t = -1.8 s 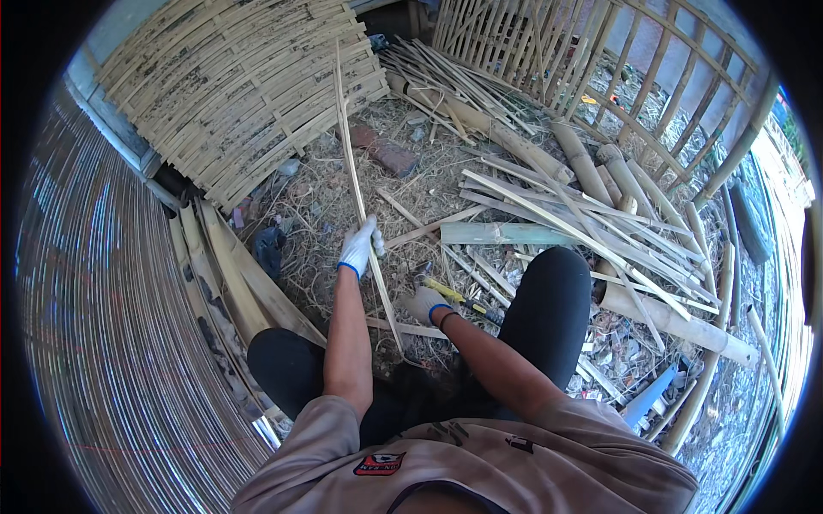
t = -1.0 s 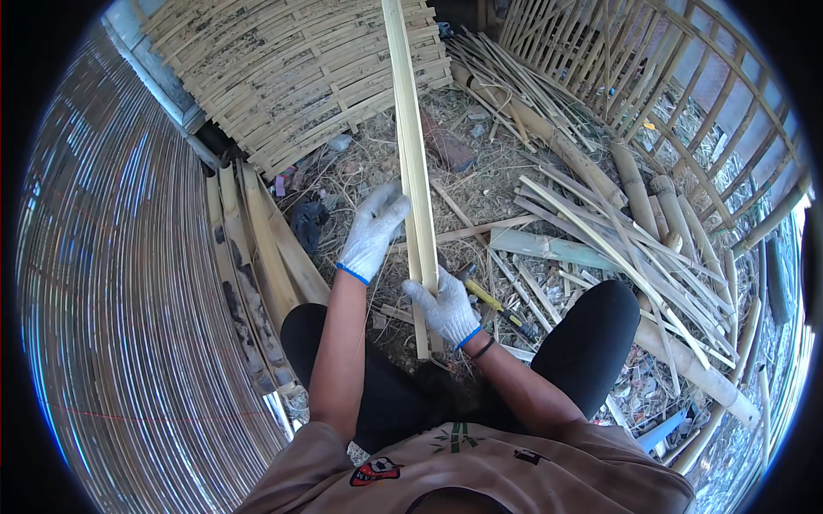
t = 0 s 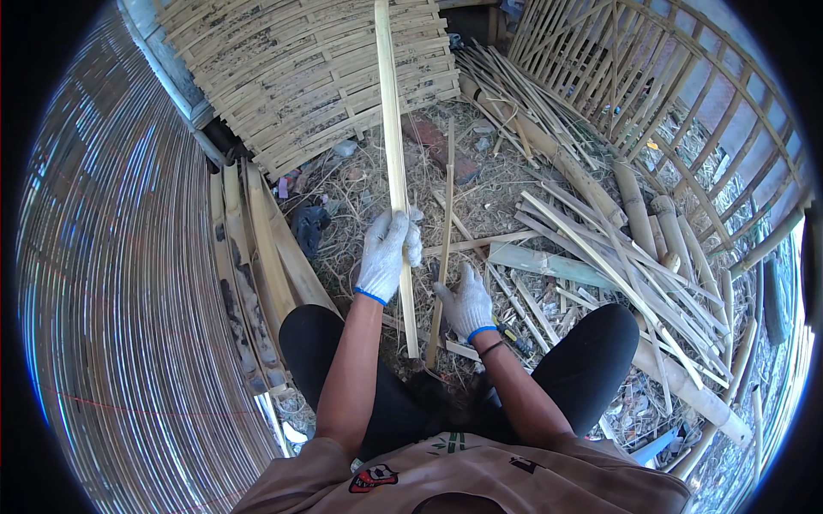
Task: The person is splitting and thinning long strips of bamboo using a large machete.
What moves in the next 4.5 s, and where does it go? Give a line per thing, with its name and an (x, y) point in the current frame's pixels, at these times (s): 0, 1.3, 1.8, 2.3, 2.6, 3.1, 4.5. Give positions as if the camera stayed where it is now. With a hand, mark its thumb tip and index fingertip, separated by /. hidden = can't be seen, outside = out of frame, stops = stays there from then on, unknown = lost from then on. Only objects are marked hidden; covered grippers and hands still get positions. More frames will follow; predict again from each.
long flat bamboo strip: (396, 177) (460, 180) (467, 156) (466, 136) (492, 118) (537, 126) (534, 87)
thin bamboo sliver: hidden hidden (472, 205) (559, 164) (615, 139) (695, 106) (575, 95)
left hand: (401, 211)/(417, 216) (447, 265)/(450, 253) (438, 244)/(436, 251) (429, 245)/(427, 253) (447, 245)/(444, 252) (459, 251)/(452, 257) (463, 242)/(452, 242)
right hand: (438, 283)/(460, 270) (467, 244)/(475, 259) (478, 232)/(468, 244) (577, 144)/(561, 160) (591, 170)/(572, 185) unknown

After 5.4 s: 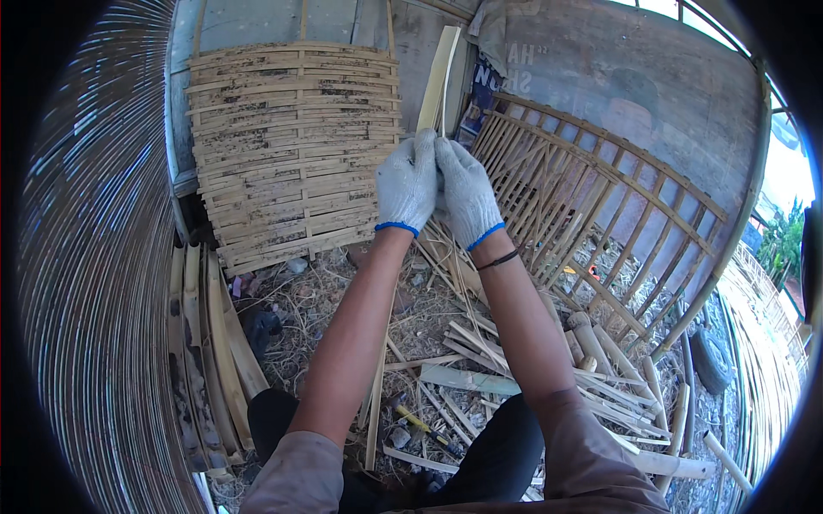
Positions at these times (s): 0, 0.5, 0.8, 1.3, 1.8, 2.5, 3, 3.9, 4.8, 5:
long flat bamboo strip: (414, 206) (323, 250) (294, 278) (346, 282) (357, 297) (360, 361) (357, 360) (477, 280) hidden hidden
long flat bamboo strip: (378, 385) (378, 385) (378, 385) (378, 385) (375, 350) (380, 356) (381, 356) (468, 293) hidden hidden
thin bamboo sliver: (446, 109) (632, 188) hidden hidden hidden hidden hidden hidden hidden hidden
left hand: (430, 130)/(428, 148) (320, 118)/(323, 153) (262, 125)/(275, 152) (361, 313)/(361, 320) (364, 339)/(349, 329) (360, 357)/(342, 350) (367, 376)/(355, 366) (422, 377)/(423, 345) (288, 334)/(272, 330) (221, 363)/(207, 365)
right hand: (441, 140)/(428, 150) (650, 175)/(642, 161) (737, 279)/(752, 276) (353, 408)/(377, 383) (349, 425)/(346, 439) (351, 439)/(381, 426) (347, 434)/(367, 421) (416, 356)/(412, 349) (456, 348)/(444, 345) (347, 361)/(337, 356)

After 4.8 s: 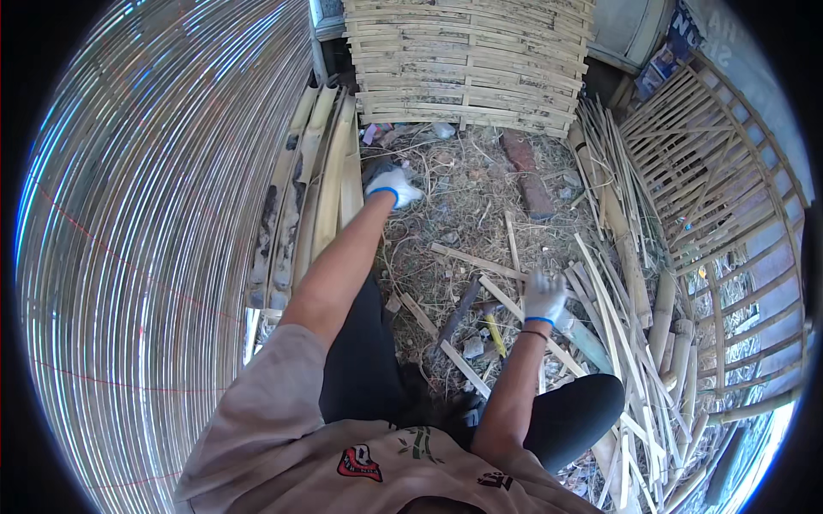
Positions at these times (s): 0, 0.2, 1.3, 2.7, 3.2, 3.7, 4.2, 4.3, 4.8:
wide hollow bamboo half: (333, 177) (333, 177) (347, 179) (362, 92) (401, 120) (416, 105) (406, 45) (441, 25) (493, 75)
dark steel machete: (458, 312) (458, 312) (458, 312) (458, 312) (458, 312) (479, 300) (495, 272) (515, 269) (587, 284)
left hand: (420, 194)/(403, 184) (334, 202)/(318, 200) (340, 202)/(337, 205) (393, 92)/(366, 77) (449, 75)/(388, 40) (473, 89)/(434, 63) (476, 44)/(434, 18) (505, 14)/outside (516, 111)/(500, 91)
right hand: (579, 289)/(568, 278) (469, 246)/(461, 237) (511, 265)/(504, 265) (511, 261)/(505, 261) (480, 287)/(487, 287) (442, 321)/(452, 325) (477, 273)/(470, 290) (488, 276)/(486, 288) (555, 293)/(562, 301)

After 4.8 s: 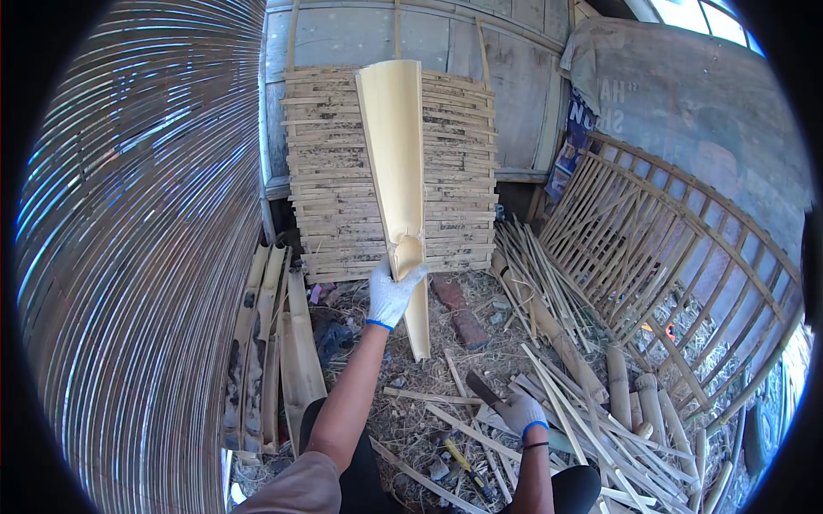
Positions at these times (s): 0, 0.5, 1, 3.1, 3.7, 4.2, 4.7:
wide hollow bamboo half: (405, 238) (439, 230) (445, 235) (460, 205) (499, 202) (470, 213) (472, 208)
dark steel machete: (486, 392) (560, 90) (439, 42) hidden hidden (466, 72) (470, 76)
left hand: (425, 268)/(411, 252) (444, 273)/(433, 263) (447, 275)/(436, 269) (464, 281)/(453, 275) (470, 292)/(456, 284) (435, 71)/(425, 38) (451, 78)/(438, 57)
right hand: (496, 404)/(506, 409) (594, 192)/(589, 162) (492, 82)/(500, 90) unknown

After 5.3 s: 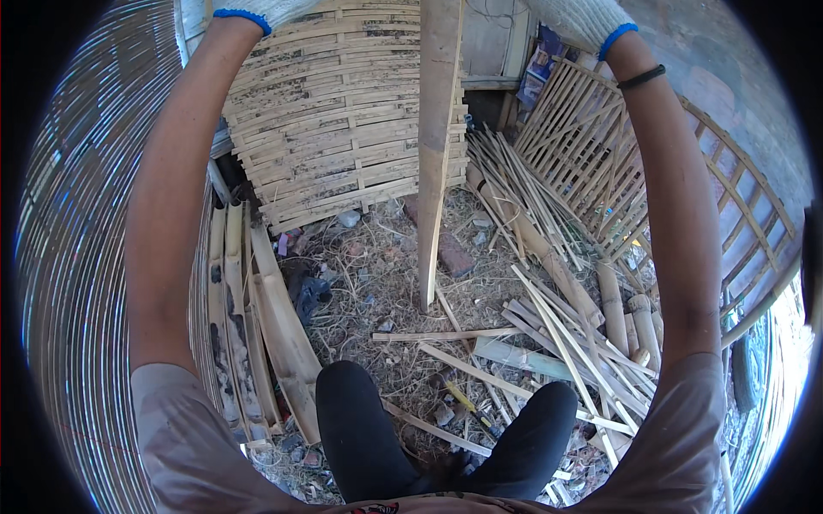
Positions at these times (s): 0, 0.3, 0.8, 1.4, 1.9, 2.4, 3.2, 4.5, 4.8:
wide hollow bamboo half: (435, 148) (443, 156) (442, 154) (391, 159) (391, 164) (428, 181) (449, 230) (365, 266) (353, 272)
narrow thick bamboo slat: hidden hidden hidden hidden (396, 194) (422, 200) (392, 216) (522, 272) (525, 336)
dark steel machete: (427, 43) (423, 79) (427, 108) (399, 226) (397, 239) (413, 235) (411, 319) (396, 309) (434, 287)
left hand: outside (399, 37)/(371, 66) (382, 75)/(351, 103) (387, 170)/(360, 140) (375, 141)/(345, 121) (400, 118)/(401, 115) (447, 16)/(436, 25) (346, 69)/(345, 82) (313, 62)/(320, 69)
right hand: outside (490, 74)/(491, 69) (478, 104)/(482, 101) (424, 238)/(437, 237) (407, 255)/(417, 261) (426, 247)/(439, 253) (409, 346)/(414, 349) (396, 327)/(402, 347) (429, 306)/(430, 326)

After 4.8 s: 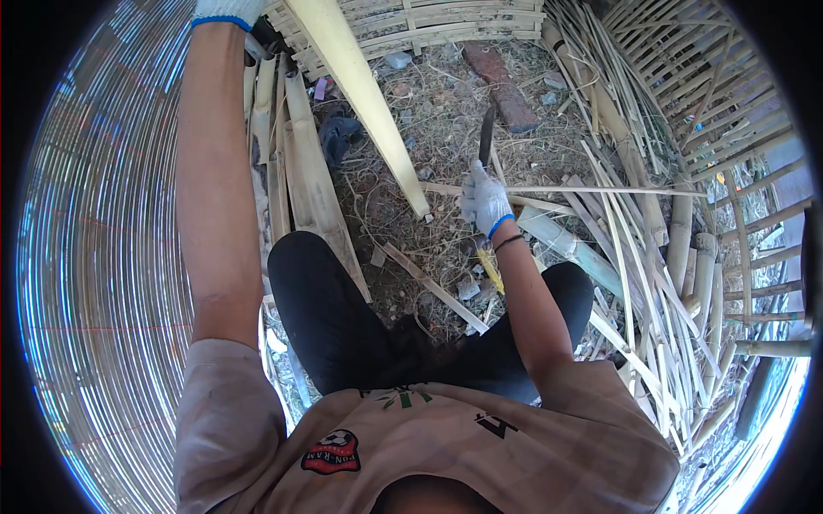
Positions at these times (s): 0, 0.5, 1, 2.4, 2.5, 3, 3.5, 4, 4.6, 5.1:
wide hollow bamboo half: (364, 96) outside outside outside outside (388, 27) outside outside (417, 27) outside
dark steel machete: (486, 139) (524, 150) (499, 133) hidden hidden hidden hidden hidden hidden hidden
right hand: (477, 161)/(474, 183) (508, 158)/(503, 178) (490, 160)/(485, 162) unknown

